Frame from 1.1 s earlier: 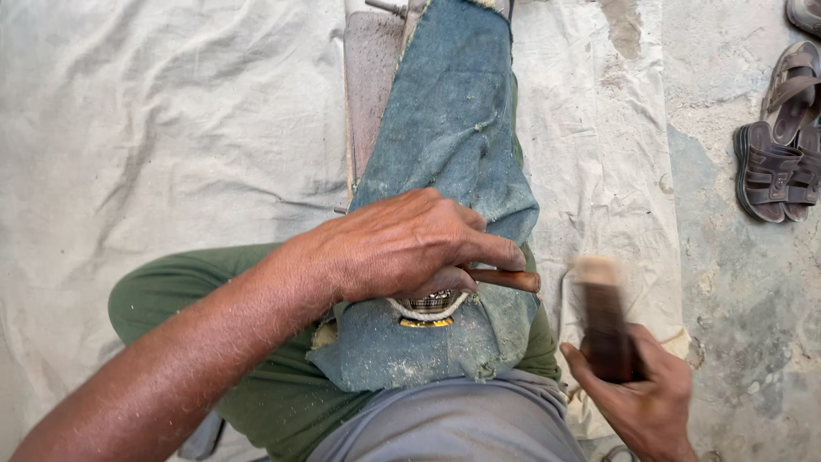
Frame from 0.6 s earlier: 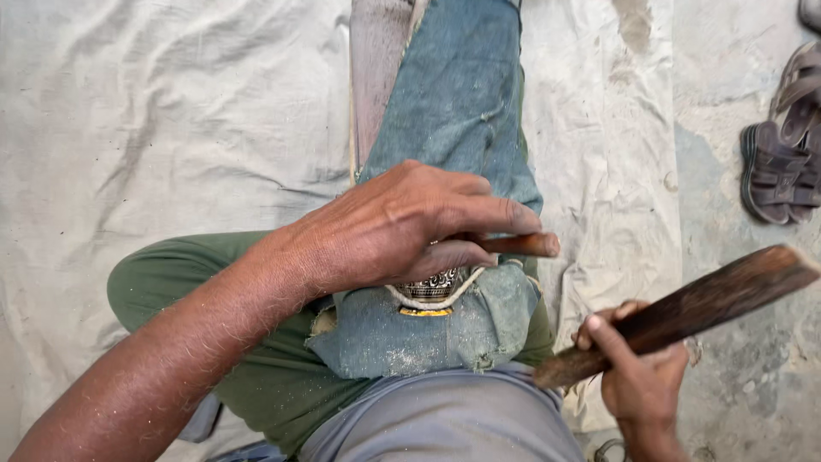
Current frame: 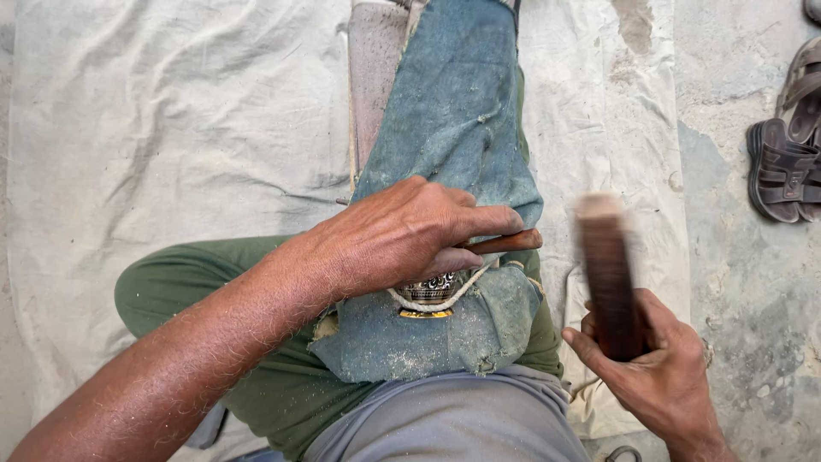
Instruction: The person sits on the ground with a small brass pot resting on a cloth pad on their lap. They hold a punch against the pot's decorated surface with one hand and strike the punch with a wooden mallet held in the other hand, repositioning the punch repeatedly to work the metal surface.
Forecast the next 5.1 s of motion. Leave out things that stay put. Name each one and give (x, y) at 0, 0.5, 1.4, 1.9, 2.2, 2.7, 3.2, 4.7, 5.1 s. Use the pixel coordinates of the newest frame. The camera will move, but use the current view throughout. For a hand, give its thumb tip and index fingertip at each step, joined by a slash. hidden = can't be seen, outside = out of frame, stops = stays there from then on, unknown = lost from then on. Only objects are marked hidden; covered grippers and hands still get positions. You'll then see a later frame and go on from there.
wooden mallet stick: (609, 280) (605, 290) (597, 314) (602, 329) (632, 334) (705, 375) (621, 340) (594, 268) (697, 249)
brown-handled punch: (500, 244) (500, 241) (497, 256) (498, 262) (497, 262) (498, 262) (498, 265) (495, 242) (477, 224)
left hand: (491, 264)/(519, 228) (481, 266)/(525, 216) (476, 279)/(529, 249) (473, 283)/(527, 250) (472, 279)/(524, 249) (473, 280)/(531, 248) (475, 284)/(527, 253) (470, 269)/(513, 222) (466, 263)/(484, 215)
right hand: (577, 337)/(599, 322) (586, 335)/(608, 326) (579, 352)/(599, 339) (578, 355)/(597, 344) (576, 359)/(599, 350) (618, 346)/(647, 341) (574, 357)/(599, 347) (608, 300)/(621, 280) (611, 284)/(628, 267)

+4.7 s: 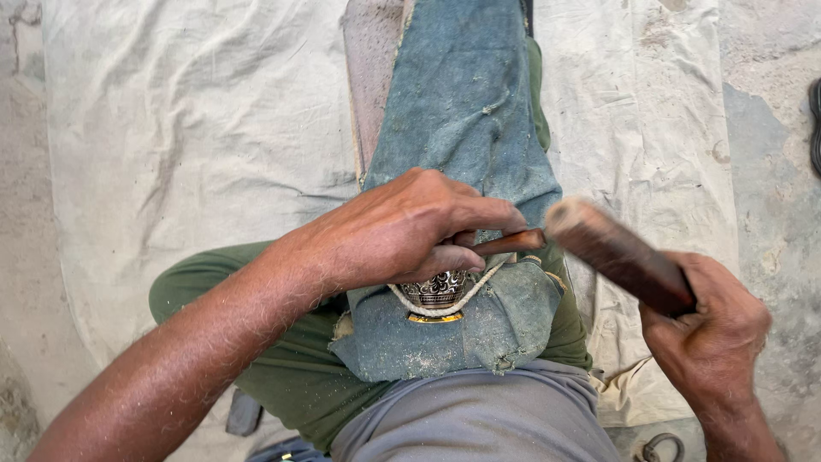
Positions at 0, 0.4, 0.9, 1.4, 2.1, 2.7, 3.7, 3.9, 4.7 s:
wooden mallet stick: (622, 258) (739, 235) (763, 230) (589, 207) (585, 202) (575, 124) (479, 101) (465, 77) (479, 99)
brown-handled punch: (504, 244) (485, 224) (485, 234) (416, 218) (372, 228) (382, 225) (406, 219) stops
small engraved brass pot: (434, 285) (434, 285) (434, 285) (434, 285) (434, 285) (433, 270) (442, 261) stops
left hand: (479, 272)/(522, 222) (476, 265)/(492, 215) (471, 270)/(498, 216) (430, 254)/(428, 195) (391, 257)/(373, 213) (424, 235)/(393, 227) (437, 240)/(402, 197) (436, 239)/(401, 194) (437, 240)/(406, 192)
right hand: (638, 291)/(652, 269) (640, 275)/(658, 257) (671, 260)/(679, 239) (577, 279)/(591, 249) (524, 293)/(521, 240) (656, 184)/(668, 129) (643, 125)/(604, 77) (637, 125)/(593, 72) (632, 123)/(603, 89)

